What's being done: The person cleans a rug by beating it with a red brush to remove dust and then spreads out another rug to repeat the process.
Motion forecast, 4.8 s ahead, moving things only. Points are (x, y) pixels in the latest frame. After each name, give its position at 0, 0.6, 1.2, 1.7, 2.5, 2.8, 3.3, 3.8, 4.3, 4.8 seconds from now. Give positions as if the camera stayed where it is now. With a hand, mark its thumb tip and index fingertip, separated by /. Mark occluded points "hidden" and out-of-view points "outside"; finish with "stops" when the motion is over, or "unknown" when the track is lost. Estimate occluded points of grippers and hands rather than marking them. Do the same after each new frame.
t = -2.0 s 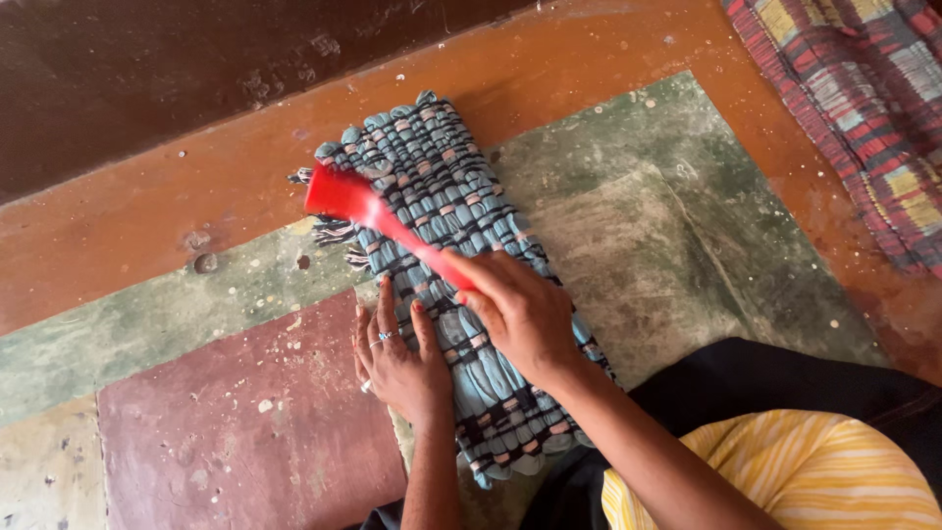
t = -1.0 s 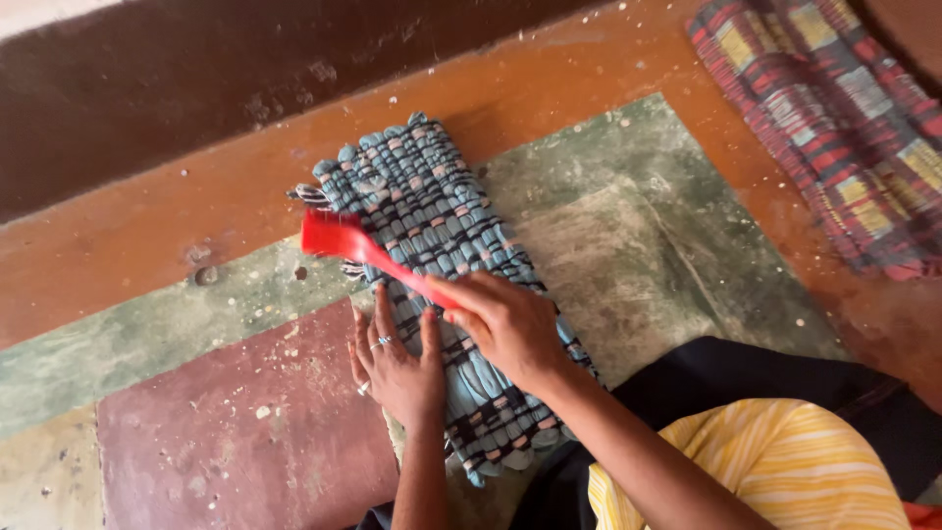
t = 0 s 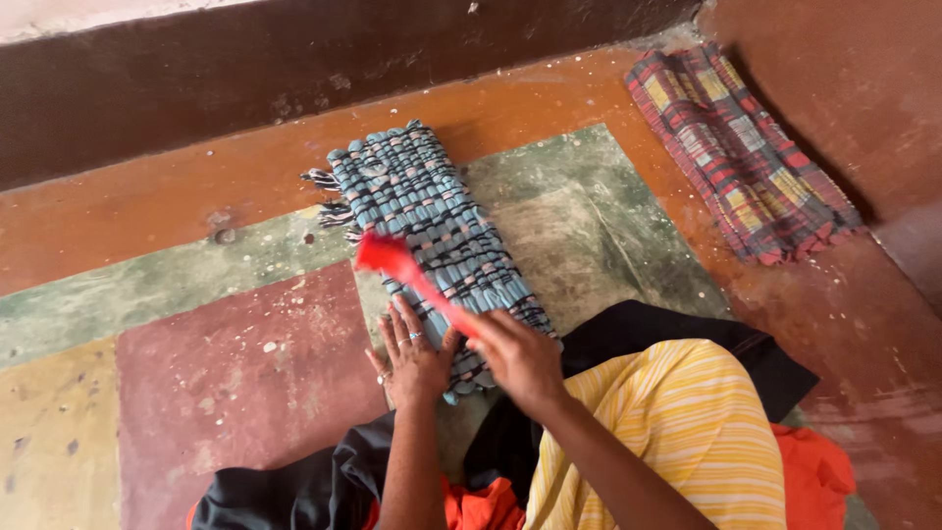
red long-handled brush: (424, 287) (524, 252) (524, 255) (528, 257) (529, 262) (446, 318) (448, 328) (456, 325) (466, 315) (461, 283)
left hand: (460, 326)/(395, 298) (463, 326)/(399, 301) (462, 325)/(398, 301) (464, 324)/(397, 300) (485, 330)/(413, 297) (479, 328)/(414, 301) (480, 331)/(414, 299) (475, 330)/(412, 298) (480, 329)/(408, 295) (482, 316)/(402, 294)
right hand: (470, 349)/(462, 316) (534, 308)/(540, 277) (551, 310)/(562, 277) (553, 310)/(563, 279) (548, 324)/(551, 291) (508, 370)/(505, 333) (508, 376)/(502, 341) (510, 380)/(506, 343) (512, 379)/(509, 343) (501, 347)/(499, 311)

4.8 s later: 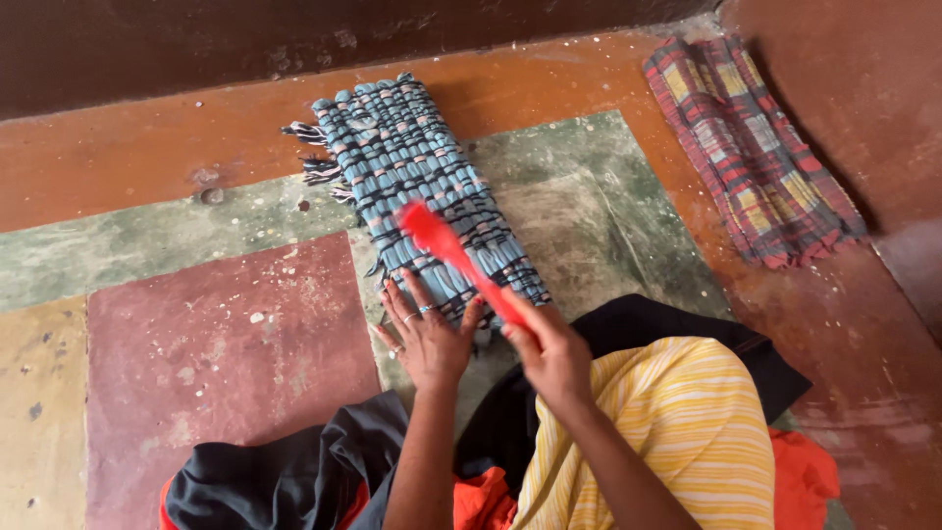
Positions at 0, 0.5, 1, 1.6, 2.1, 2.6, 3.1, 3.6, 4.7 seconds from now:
red long-handled brush: (465, 266) (485, 223) (503, 172) (519, 169) (493, 170) (506, 167) (492, 169) (488, 168) (418, 179)
left hand: (480, 303)/(401, 273) (495, 290)/(445, 245) (488, 274)/(450, 233) (476, 251)/(431, 215) (479, 260)/(435, 222) (480, 263)/(437, 224) (482, 264)/(438, 225) (479, 264)/(434, 224) (477, 284)/(440, 243)
right hand: (500, 334)/(501, 299) (515, 281)/(511, 249) (522, 222)/(523, 190) (517, 207)/(529, 181) (496, 212)/(504, 184) (507, 211)/(517, 181) (497, 215)/(502, 180) (493, 216)/(498, 182) (462, 233)/(452, 200)

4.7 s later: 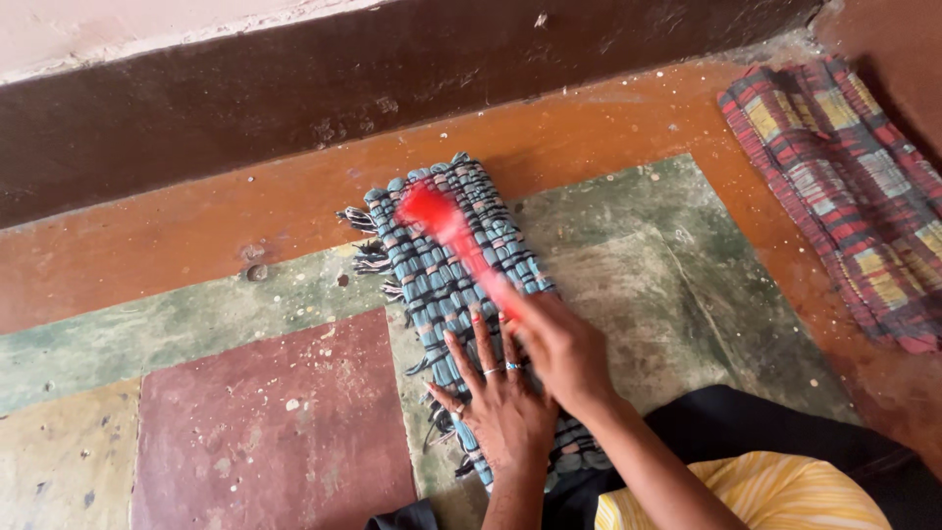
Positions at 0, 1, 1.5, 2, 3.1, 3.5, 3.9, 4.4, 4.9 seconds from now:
red long-handled brush: (474, 261) (442, 251) (430, 250) (487, 233) (449, 241) (471, 240) (518, 221) (502, 225) (482, 232)
left hand: (545, 369)/(501, 321) (510, 341)/(479, 300) (502, 330)/(469, 296) (516, 330)/(473, 287) stops
right hand: (527, 318)/(515, 284) (490, 306)/(479, 264) (479, 303)/(468, 269) (514, 281)/(513, 244) (506, 290)/(502, 254) (505, 290)/(507, 258) (535, 268)/(531, 242) (522, 273)/(521, 248) (510, 282)/(506, 255)

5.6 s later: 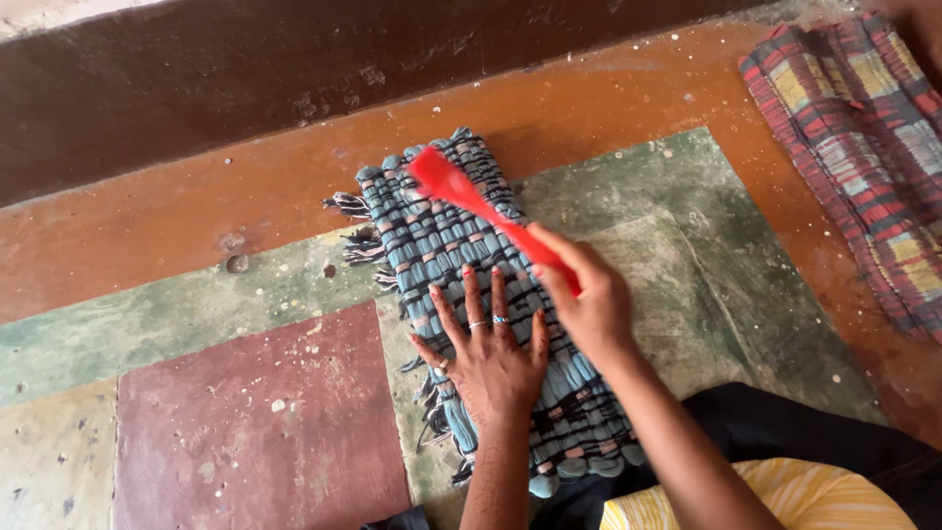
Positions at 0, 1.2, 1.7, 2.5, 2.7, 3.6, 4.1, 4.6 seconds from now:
red long-handled brush: (495, 216) (543, 190) (527, 200) (621, 203) (615, 206) (626, 264) stops
blue woven rug with tassels: (481, 303) (481, 303) (481, 303) (481, 303) (481, 303) (510, 370) (498, 366) (464, 359)
left hand: (540, 316)/(494, 267) (538, 313)/(493, 267) (541, 313)/(494, 267) (543, 314)/(497, 267) (544, 316)/(497, 269) (419, 362)/(449, 343) (476, 437)/(439, 419) (391, 429)/(385, 403)
right hand: (533, 267)/(534, 227) (562, 248)/(574, 213) (550, 256)/(561, 223) (633, 262)/(642, 218) (631, 271)/(638, 225) (441, 408)/(442, 336) (531, 335)/(553, 304) (536, 288)/(538, 295)

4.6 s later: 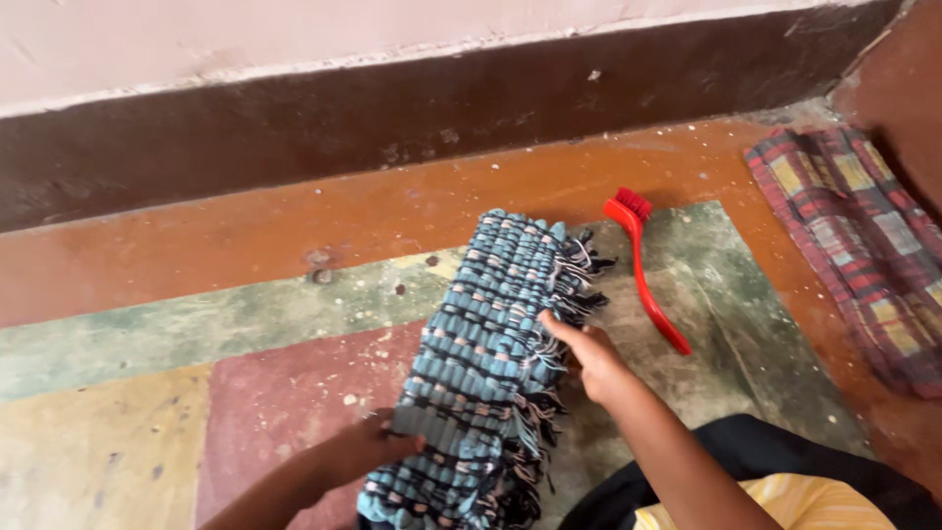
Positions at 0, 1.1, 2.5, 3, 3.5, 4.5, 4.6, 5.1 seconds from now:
blue woven rug with tassels: (483, 375) (312, 371) (91, 481) stops
left hand: (418, 436)/(407, 420) outside/(311, 500) outside outside (176, 503)/(115, 498) (206, 471)/(163, 442) (204, 468)/(157, 441) (323, 354)/(298, 293)
right hand: (542, 317)/(542, 327) (281, 295)/(283, 285) (113, 421)/(96, 369) (142, 440)/(115, 400) (193, 462)/(167, 418) (316, 388)/(301, 347) (314, 386)/(299, 346) (445, 316)/(432, 270)

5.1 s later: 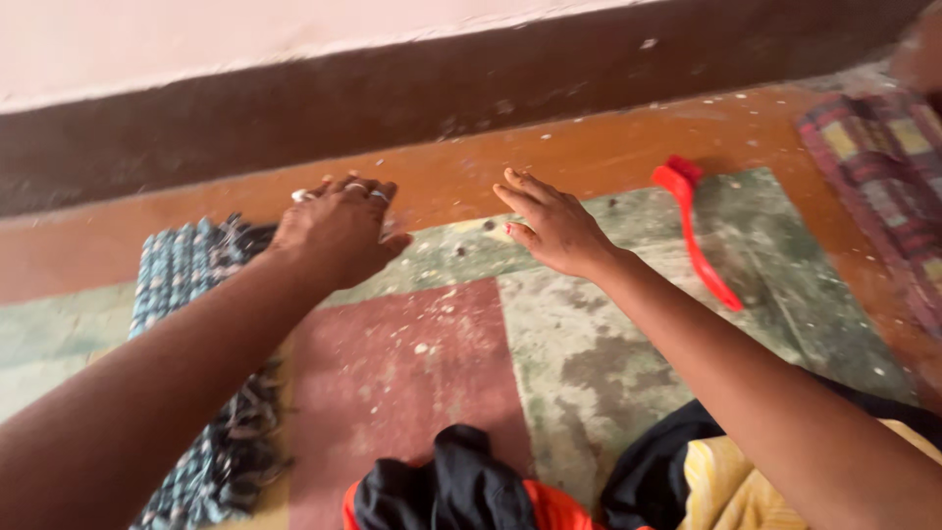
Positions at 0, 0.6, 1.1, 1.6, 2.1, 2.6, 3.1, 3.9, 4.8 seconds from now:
red long-handled brush: (689, 234) (689, 234) (689, 234) (689, 234) (689, 234) (689, 234) (645, 225) (752, 247) (752, 247)
red, grey and yellow plaid rug: (890, 191) (890, 191) (890, 191) (893, 213) (827, 164) (560, 224) (548, 252) (550, 243) (492, 248)
left hand: (405, 241)/(384, 189) (747, 237)/(721, 201) (884, 262)/(860, 222) (900, 236)/(869, 254) (838, 147)/(844, 153) (525, 248)/(524, 239) (508, 276)/(484, 255) (498, 279)/(493, 244) (389, 247)/(432, 251)
right hand: (508, 228)/(499, 186) (816, 247)/(834, 213) (896, 279)/outside (882, 293)/(918, 259) (862, 188)/(885, 146) (565, 287)/(569, 237) (667, 254)/(641, 234) (515, 281)/(535, 232) (434, 311)/(432, 289)

